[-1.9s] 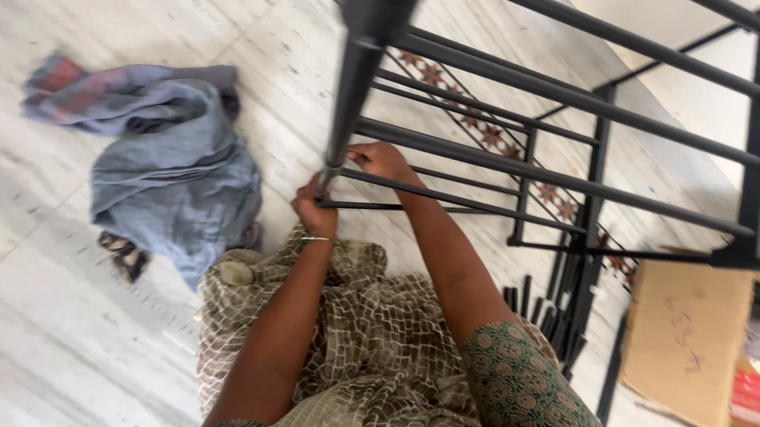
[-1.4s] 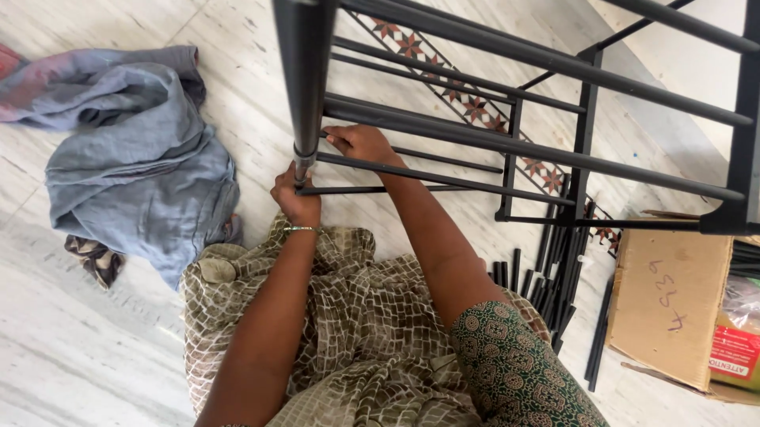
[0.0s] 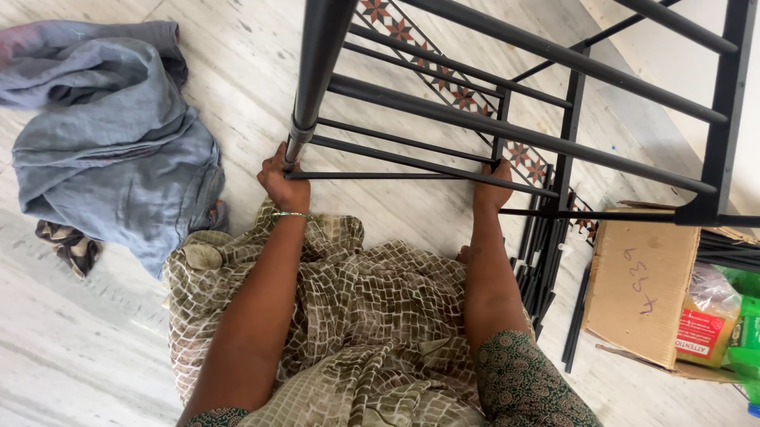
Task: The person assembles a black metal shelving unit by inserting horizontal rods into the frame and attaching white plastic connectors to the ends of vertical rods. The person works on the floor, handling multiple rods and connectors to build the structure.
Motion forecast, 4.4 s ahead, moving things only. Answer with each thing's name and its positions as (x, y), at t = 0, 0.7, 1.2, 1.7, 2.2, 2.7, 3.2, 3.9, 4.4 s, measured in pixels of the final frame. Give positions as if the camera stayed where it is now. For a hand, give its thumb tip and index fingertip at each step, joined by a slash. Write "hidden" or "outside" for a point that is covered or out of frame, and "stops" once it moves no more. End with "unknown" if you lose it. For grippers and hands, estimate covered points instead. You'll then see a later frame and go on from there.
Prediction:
black metal rod: (380, 176) (380, 176) (382, 181) (383, 175) (375, 174) (384, 179) (389, 178) (399, 172) (398, 173)
left hand: (277, 149)/(280, 157) (293, 157)/(287, 144) (299, 162)/(286, 147) (278, 148)/(281, 144) (271, 148)/(277, 146) (294, 157)/(283, 141) (291, 159)/(283, 141) (292, 163)/(289, 143) (298, 163)/(286, 143)
right hand: (487, 168)/(493, 167) (476, 165)/(490, 156) (478, 178)/(513, 153) (465, 179)/(490, 147) (373, 191)/(376, 164) (378, 187)/(375, 170) (382, 183)/(384, 176) (383, 173)/(386, 164) (382, 175)/(384, 165)

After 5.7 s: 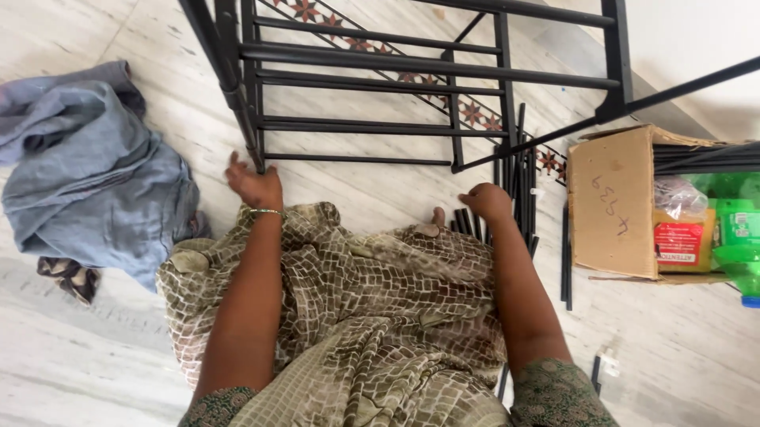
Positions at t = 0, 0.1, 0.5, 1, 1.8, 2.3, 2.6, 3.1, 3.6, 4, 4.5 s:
black metal shelving frame: (392, 77) (392, 77) (373, 77) (360, 75) (386, 69) (353, 69) (351, 62) (353, 69) (359, 69) (388, 52) (400, 48)
black metal rod: (357, 160) (357, 160) (363, 163) (357, 154) (361, 143) (352, 158) (359, 154) (357, 149) (355, 145) (365, 139) (371, 139)
left hand: (274, 166)/(240, 159) (277, 164)/(249, 165) (356, 177)/(352, 160) (269, 160)/(233, 137) (278, 165)/(242, 143) (270, 176)/(226, 161) (364, 167)/(345, 135) (404, 153)/(401, 147) (405, 150)/(403, 142) (409, 146)/(411, 133) (272, 147)/(234, 125)
right hand: (457, 198)/(471, 200) (470, 180)/(482, 174) (454, 172)/(464, 163) (453, 176)/(457, 167) (452, 171)/(456, 168) (447, 164)/(453, 170) (448, 164)/(454, 169) (449, 163)/(454, 167) (450, 161)/(456, 163) (455, 158)/(461, 161) (459, 156)/(466, 164)

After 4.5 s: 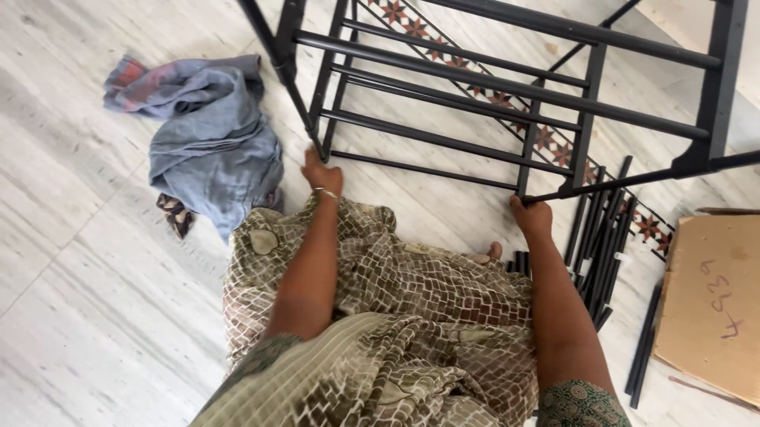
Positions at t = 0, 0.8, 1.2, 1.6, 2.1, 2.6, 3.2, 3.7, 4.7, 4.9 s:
left hand: (335, 166)/(307, 143) (343, 156)/(301, 140) (328, 149)/(301, 139) (340, 156)/(314, 163) (333, 130)/(341, 143) (336, 131)/(343, 146) (337, 134)/(330, 148) (340, 133)/(328, 144) (332, 138)/(313, 136) (332, 137)/(314, 138)

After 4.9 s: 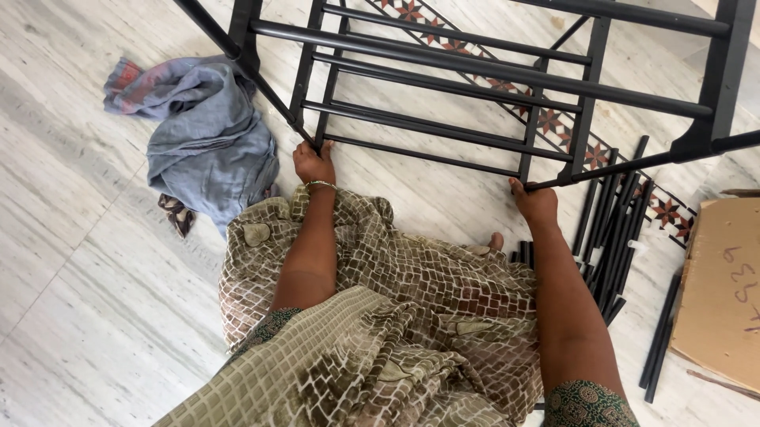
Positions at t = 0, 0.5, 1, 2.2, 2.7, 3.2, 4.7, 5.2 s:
left hand: (332, 141)/(315, 143) (351, 137)/(307, 145) (348, 129)/(303, 144) (341, 139)/(303, 145) (331, 141)/(305, 144) (320, 129)/(304, 143) (324, 144)/(300, 147) (323, 153)/(304, 144)

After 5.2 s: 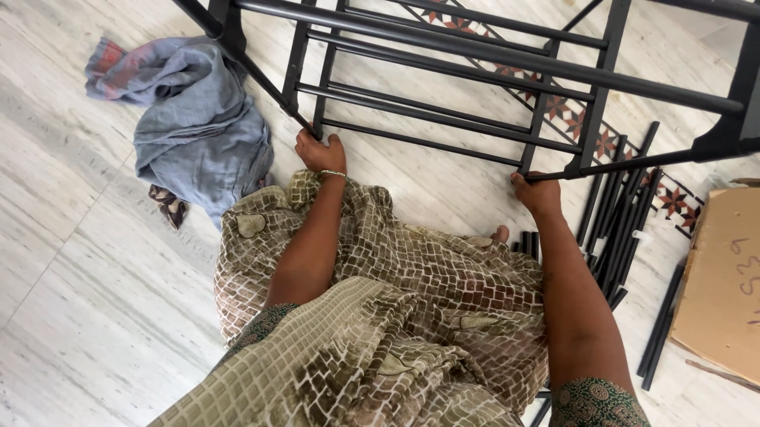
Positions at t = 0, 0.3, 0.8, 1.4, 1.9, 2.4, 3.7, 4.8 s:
black metal shelving frame: (457, 62) (462, 61) (445, 57) (431, 60) (462, 62) (470, 61) (460, 72) (463, 83)
left hand: (331, 137)/(311, 127) (332, 143)/(311, 133) (334, 144)/(303, 130) (426, 167)/(409, 137) (314, 141)/(298, 131) (332, 139)/(321, 127) (329, 146)/(320, 139) (324, 150)/(316, 135)
right hand: (512, 174)/(518, 186) (516, 169)/(523, 182) (513, 173)/(521, 183) (510, 179)/(517, 187) (460, 197)/(470, 187) (403, 157)/(409, 148) (407, 151)/(411, 143) (398, 145)/(403, 147)

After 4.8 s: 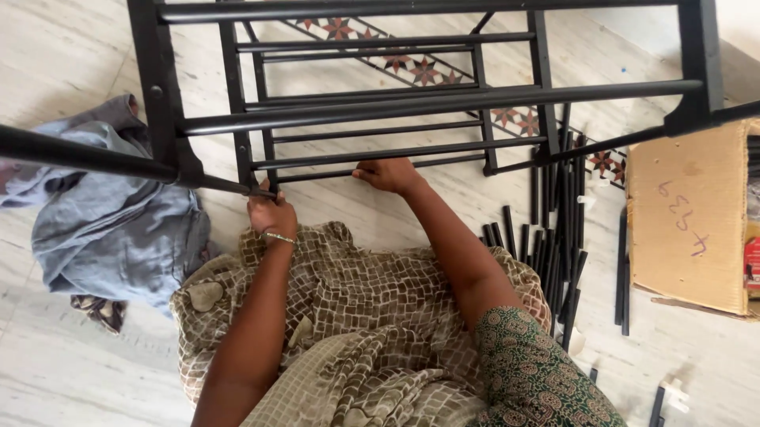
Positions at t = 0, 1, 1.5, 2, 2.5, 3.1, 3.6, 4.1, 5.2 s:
black metal shelving frame: (404, 95) (402, 88) (393, 75) (390, 82) (361, 107) (357, 143) (363, 152) (363, 152) (351, 158)
black metal rod: (381, 170) (379, 175) (374, 180) (376, 187) (375, 228) (379, 261) (386, 267) (381, 274) (374, 278)
left hand: (279, 194)/(266, 182) (292, 190)/(274, 190) (291, 189)/(275, 186) (283, 192)/(274, 196) (245, 227)/(240, 240) (253, 270)/(242, 283) (267, 278)/(246, 287) (264, 295)/(223, 277) (421, 177)/(392, 193)
right hand: (355, 172)/(360, 170) (384, 207)/(391, 186) (475, 187)/(481, 170) (479, 183)/(482, 179) (506, 208)/(514, 205) (502, 222)/(520, 212) (511, 237)/(513, 226) (510, 254)/(511, 238) (499, 247)/(505, 232)

